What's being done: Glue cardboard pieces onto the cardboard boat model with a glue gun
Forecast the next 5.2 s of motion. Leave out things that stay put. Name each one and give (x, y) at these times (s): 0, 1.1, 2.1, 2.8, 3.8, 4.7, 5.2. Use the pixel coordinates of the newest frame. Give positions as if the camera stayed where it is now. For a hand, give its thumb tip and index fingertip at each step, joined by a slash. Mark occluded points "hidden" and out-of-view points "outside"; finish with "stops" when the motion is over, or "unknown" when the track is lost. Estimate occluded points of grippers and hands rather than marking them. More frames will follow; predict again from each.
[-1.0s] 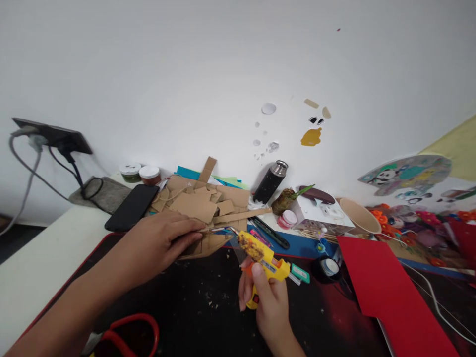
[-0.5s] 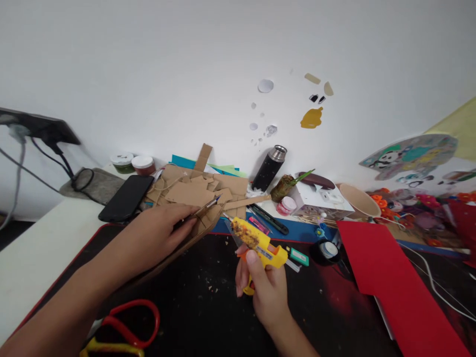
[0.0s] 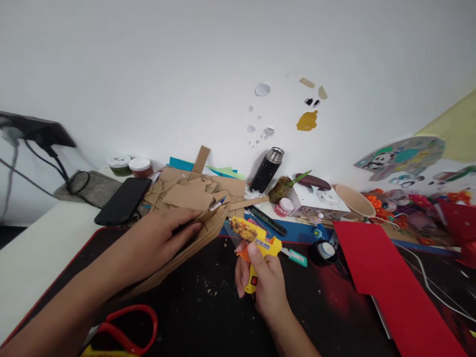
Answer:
yellow hot glue gun: (257, 242) (256, 243) (253, 248) (260, 239) (267, 233) (265, 231) (262, 233)
cardboard boat model: (178, 252) (183, 250) (180, 253) (177, 247) (184, 267) (202, 290) (198, 281)
left hand: (203, 223)/(205, 228) (198, 229)/(211, 231) (195, 229)/(200, 241) (194, 219)/(205, 212) (216, 235)/(216, 241) (233, 257)/(225, 275) (230, 241)/(228, 250)
right hand: (250, 240)/(237, 253) (257, 244)/(237, 260) (249, 252)/(232, 267) (257, 239)/(239, 248) (259, 230)/(245, 246) (252, 230)/(252, 268) (250, 229)/(251, 262)

